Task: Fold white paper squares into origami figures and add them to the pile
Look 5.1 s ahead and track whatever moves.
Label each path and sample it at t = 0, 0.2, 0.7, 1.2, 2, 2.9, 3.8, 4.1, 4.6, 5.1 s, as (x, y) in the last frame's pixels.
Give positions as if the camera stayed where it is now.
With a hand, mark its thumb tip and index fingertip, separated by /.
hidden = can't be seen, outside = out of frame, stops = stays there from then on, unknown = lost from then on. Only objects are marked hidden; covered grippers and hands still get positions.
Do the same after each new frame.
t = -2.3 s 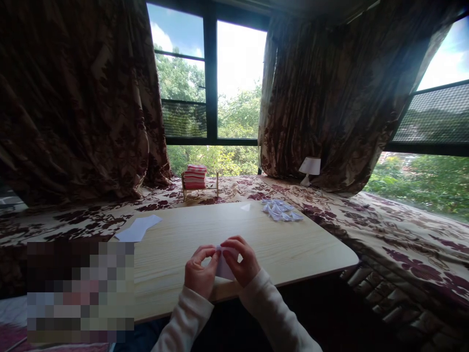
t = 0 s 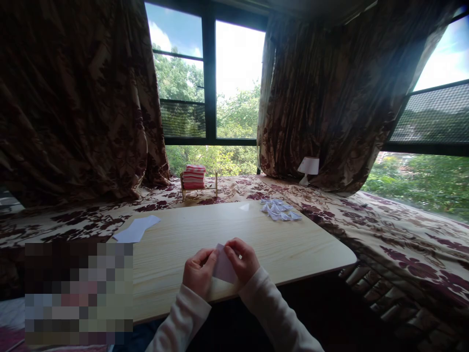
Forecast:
white paper sheet: (223, 263) (226, 266) (230, 259) (232, 252) (222, 241) (214, 235) (226, 254) (226, 255) (226, 257) (229, 250)
left hand: (219, 252)/(222, 251) (221, 254)/(225, 254) (226, 253)/(226, 267) (210, 250)/(214, 260) (215, 250)/(217, 261) (208, 245)/(211, 250) (222, 250)/(229, 251) (219, 251)/(226, 256) (219, 250)/(222, 263) (225, 259)/(230, 256)
right hand: (227, 247)/(225, 253) (225, 248)/(223, 252) (234, 240)/(232, 244) (239, 235)/(236, 239) (223, 245)/(221, 249) (233, 237)/(230, 246) (228, 253)/(221, 248) (226, 258)/(221, 253) (227, 259)/(222, 260) (232, 255)/(230, 256)

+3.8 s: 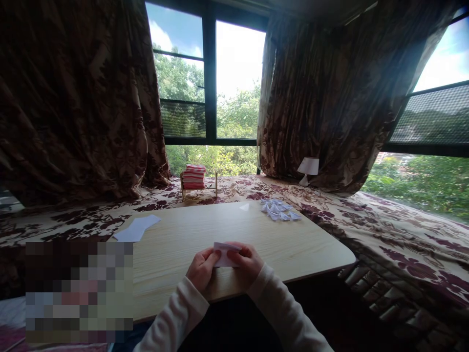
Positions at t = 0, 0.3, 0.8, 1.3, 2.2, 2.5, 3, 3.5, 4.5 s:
left hand: (222, 250)/(229, 251) (219, 251)/(226, 255) (219, 249)/(222, 262) (225, 259)/(230, 255) (223, 254)/(228, 250) (220, 253)/(225, 251) (218, 250)/(213, 246) (216, 248)/(208, 241) (222, 252)/(227, 259)
right hand: (228, 253)/(221, 248) (226, 257)/(221, 253) (227, 259)/(223, 260) (232, 255)/(230, 256) (227, 254)/(221, 254) (226, 258)/(220, 254) (226, 258)/(220, 254) (233, 241)/(228, 238) (229, 247)/(228, 238)

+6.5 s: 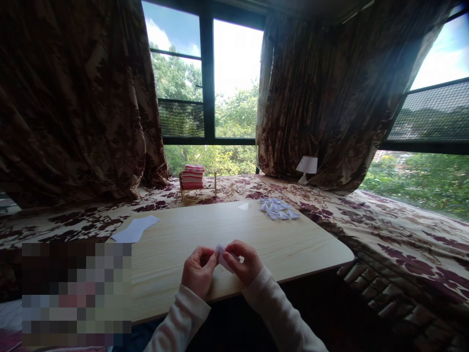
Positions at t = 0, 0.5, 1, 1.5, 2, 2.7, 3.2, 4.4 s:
white paper sheet: (222, 256) (223, 259) (222, 258) (223, 258) (224, 258) (226, 262) (226, 263) (230, 264)
left hand: (221, 254)/(218, 256) (219, 254)/(216, 255) (218, 253)/(215, 255) (218, 254)/(215, 256) (221, 256)/(219, 257) (221, 259)/(222, 258) (221, 259)/(222, 258) (223, 256)/(228, 257)

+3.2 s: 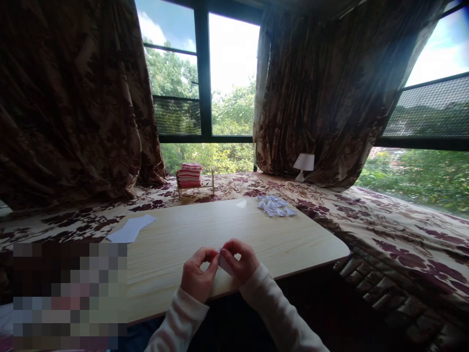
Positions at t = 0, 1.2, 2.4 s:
white paper sheet: (223, 261) (227, 262) (217, 251)

